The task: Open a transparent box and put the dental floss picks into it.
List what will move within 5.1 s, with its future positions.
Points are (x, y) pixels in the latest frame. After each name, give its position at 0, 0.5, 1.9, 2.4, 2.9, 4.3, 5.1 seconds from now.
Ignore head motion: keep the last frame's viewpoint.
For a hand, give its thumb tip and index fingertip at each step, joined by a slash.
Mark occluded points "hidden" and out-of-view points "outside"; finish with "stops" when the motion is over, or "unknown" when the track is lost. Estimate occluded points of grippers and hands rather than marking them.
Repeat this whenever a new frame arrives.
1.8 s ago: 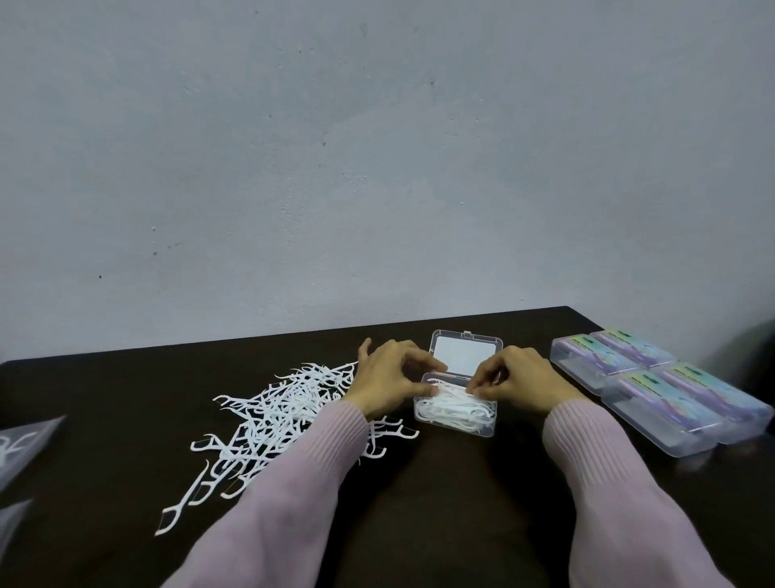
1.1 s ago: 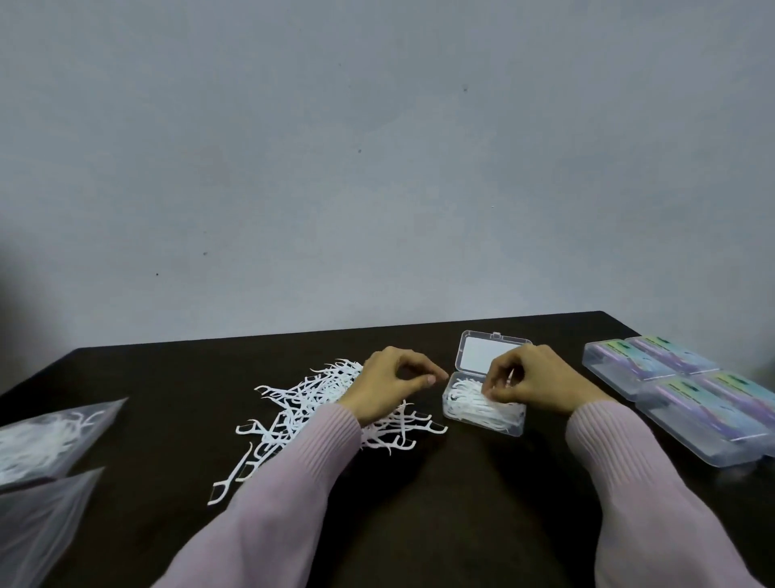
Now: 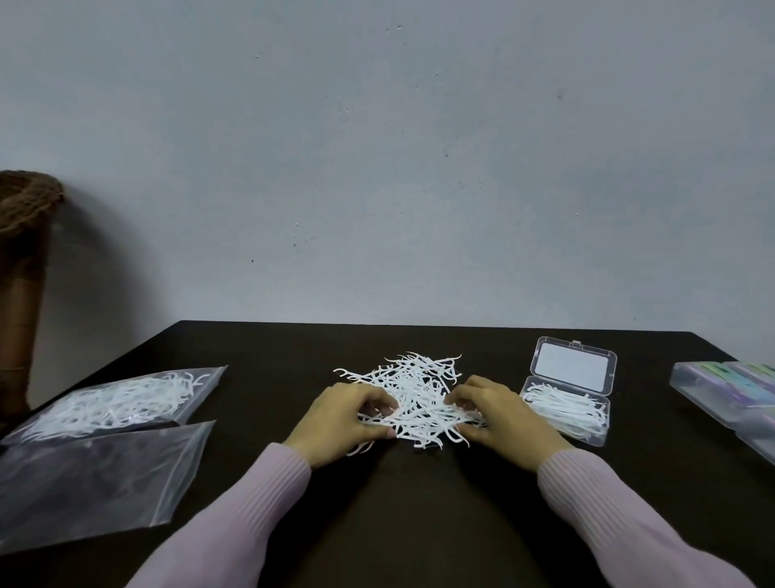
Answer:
pile of white floss picks: (412, 400) (413, 399) (447, 383) stops
small bunch of white floss picks: hidden (388, 411) (428, 351) (467, 338) (467, 339) (488, 339) (507, 331)
small bunch of white floss picks: hidden (455, 419) (481, 397) (505, 385) (502, 387) (571, 382) (571, 348)
left hand: (399, 431)/(399, 404) (395, 413)/(395, 402) (426, 359)/(419, 348) (471, 348)/(462, 336) (472, 348)/(463, 337) (493, 350)/(483, 337) (514, 340)/(506, 328)
right hand: (448, 419)/(438, 394) (451, 422)/(442, 410) (484, 396)/(480, 383) (512, 382)/(511, 369) (504, 377)/(504, 367) (586, 375)/(592, 368) (595, 353)/(594, 343)

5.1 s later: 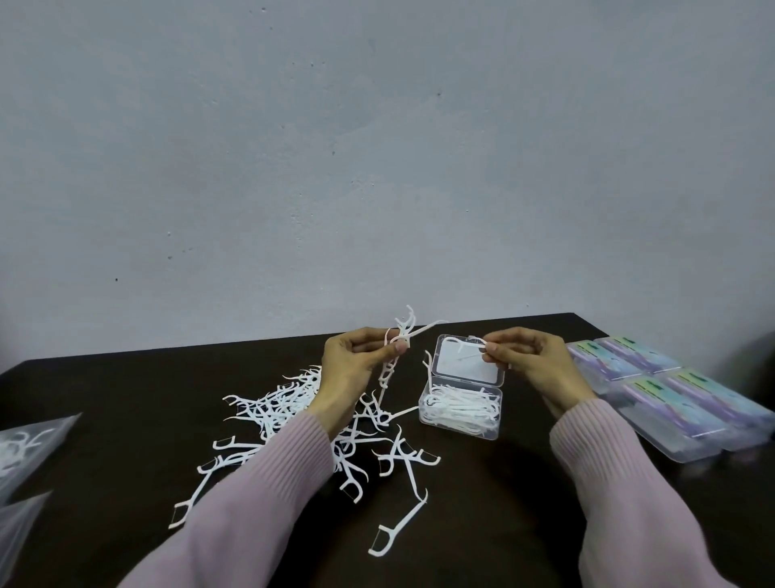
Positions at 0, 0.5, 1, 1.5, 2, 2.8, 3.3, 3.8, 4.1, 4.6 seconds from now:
small bunch of white floss picks: (402, 335) (404, 331) (424, 318) (433, 300) (429, 311) (449, 382) hidden hidden hidden hidden
small bunch of white floss picks: (465, 344) (451, 382) hidden hidden hidden hidden hidden hidden hidden hidden
left hand: (409, 344)/(401, 332) (409, 341)/(401, 328) (430, 325)/(422, 314) (441, 308)/(433, 302) (431, 321)/(425, 313) (449, 394)/(467, 367) (462, 378)/(465, 359) (476, 371)/(476, 343) (476, 367)/(484, 342) (473, 375)/(482, 323)
right hand: (486, 347)/(485, 337) (467, 382)/(464, 373) (452, 374)/(453, 368) (449, 363)/(447, 358) (472, 388)/(468, 378) (494, 384)/(498, 370) (497, 350)/(500, 345) (477, 375)/(473, 349) (479, 354)/(474, 352) (495, 325)/(492, 329)

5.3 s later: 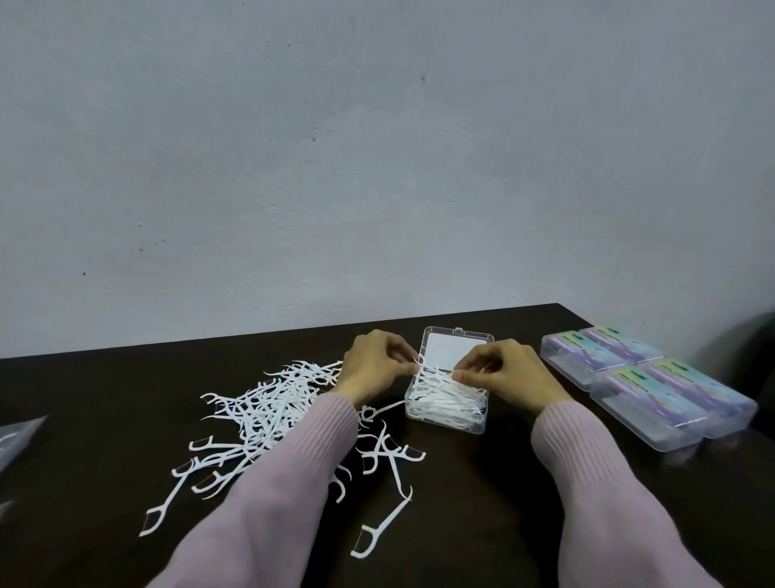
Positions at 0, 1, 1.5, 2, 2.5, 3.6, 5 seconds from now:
pile of white floss picks: (274, 413) (274, 413) (274, 413) (274, 413) (274, 413) (274, 413) (282, 436)
left hand: (424, 366)/(421, 359) (441, 327)/(438, 324) (412, 369)/(413, 354) (420, 375)/(423, 366) (423, 373)/(427, 364) (420, 371)/(427, 359) (235, 461)/(252, 421)
right hand: (449, 377)/(451, 370) (448, 355)/(450, 336) (448, 371)/(441, 360) (466, 381)/(459, 370) (467, 383)/(464, 379) (443, 365)/(439, 362) (367, 430)/(343, 436)

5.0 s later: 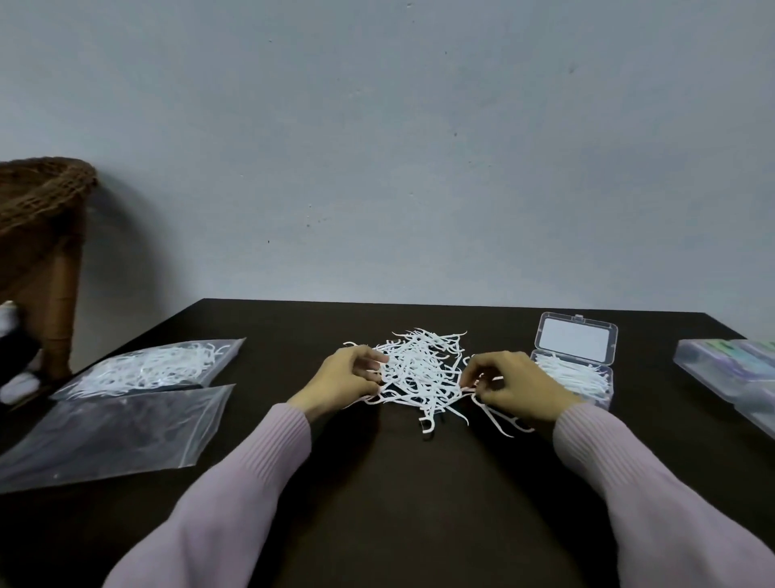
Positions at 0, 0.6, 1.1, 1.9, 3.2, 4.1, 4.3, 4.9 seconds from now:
small bunch of white floss picks: hidden hidden hidden (402, 381) (514, 313) (564, 363) hidden hidden
small bunch of white floss picks: hidden hidden hidden (451, 382) (596, 338) (622, 340) (599, 344) (591, 349)
left hand: (372, 393)/(387, 365) (390, 386)/(394, 377) (415, 412)/(416, 363) (402, 365)/(399, 369) (494, 310)/(497, 314) (555, 326)/(550, 325) (605, 341)/(583, 298) (591, 349)/(587, 337)
right hand: (482, 390)/(461, 391) (444, 400)/(453, 383) (443, 394)/(433, 380) (450, 374)/(449, 376) (615, 324)/(616, 315) (644, 324)/(647, 316) (613, 329)/(614, 323) (601, 337)/(600, 330)

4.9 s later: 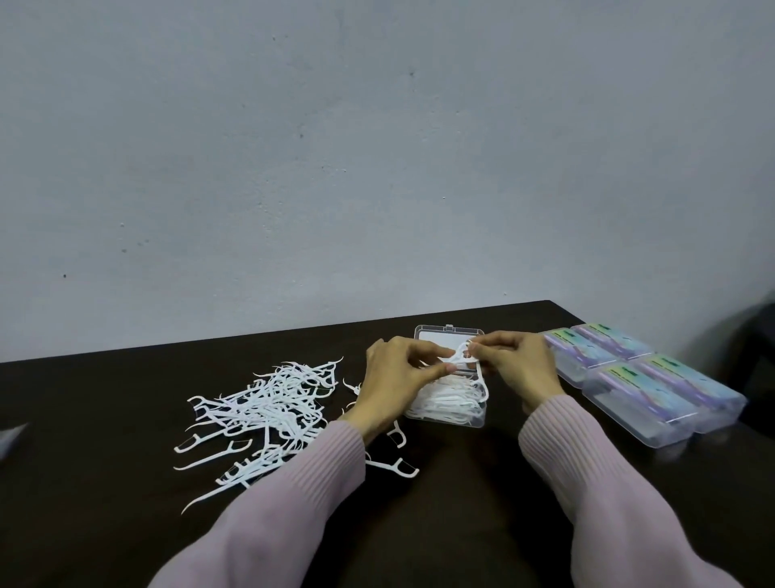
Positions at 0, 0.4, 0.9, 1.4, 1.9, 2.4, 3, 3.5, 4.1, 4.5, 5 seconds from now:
transparent floss pick box: (449, 386) (449, 386) (449, 386) (449, 386) (449, 386) (449, 386) (443, 380) (440, 378) (439, 378) stops
small bunch of white floss picks: (463, 360) (463, 361) (461, 362) (447, 370) (444, 382) hidden hidden hidden hidden hidden hidden
left hand: (462, 363)/(458, 350) (452, 359)/(451, 351) (450, 359)/(453, 355) (442, 357)/(445, 352) (419, 359)/(430, 354) (455, 401)/(441, 360) (445, 386)/(427, 348) (416, 379)/(414, 365) (446, 377)/(414, 335) (433, 382)/(418, 338) (396, 352)/(394, 338)
right hand: (470, 346)/(468, 340) (485, 333)/(485, 327) (494, 320)/(494, 318) (503, 305)/(506, 302) (465, 362)/(473, 360) (463, 361)/(466, 354) (467, 371)/(462, 366) (465, 368)/(467, 363) (452, 377)/(464, 367) (448, 377)/(460, 372) (471, 351)/(464, 351)

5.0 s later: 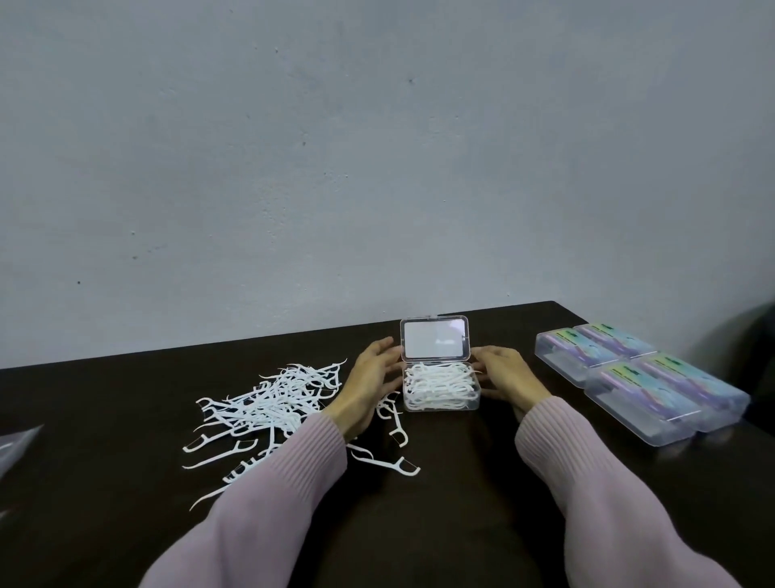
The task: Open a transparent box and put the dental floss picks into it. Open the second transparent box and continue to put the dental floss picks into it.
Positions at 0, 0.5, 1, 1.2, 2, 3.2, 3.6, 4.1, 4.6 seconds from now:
transparent floss pick box: (438, 373) (447, 377) (452, 378) (454, 379) (452, 378) (384, 324) (380, 319) (393, 318) (393, 318)
left hand: (398, 353)/(396, 340) (411, 349)/(420, 351) (417, 350)/(426, 351) (419, 358)/(429, 354) (434, 381)/(437, 364) (288, 310)/(299, 299) (296, 312)/(307, 302) (358, 343)/(372, 331) (424, 381)/(439, 371)
right hand: (473, 352)/(466, 352) (484, 363)/(479, 363) (491, 358)/(484, 359) (492, 357)/(485, 364) (478, 364)/(478, 354) (392, 343)/(382, 307) (388, 337)/(381, 304) (465, 357)/(471, 317) (527, 376)/(531, 334)

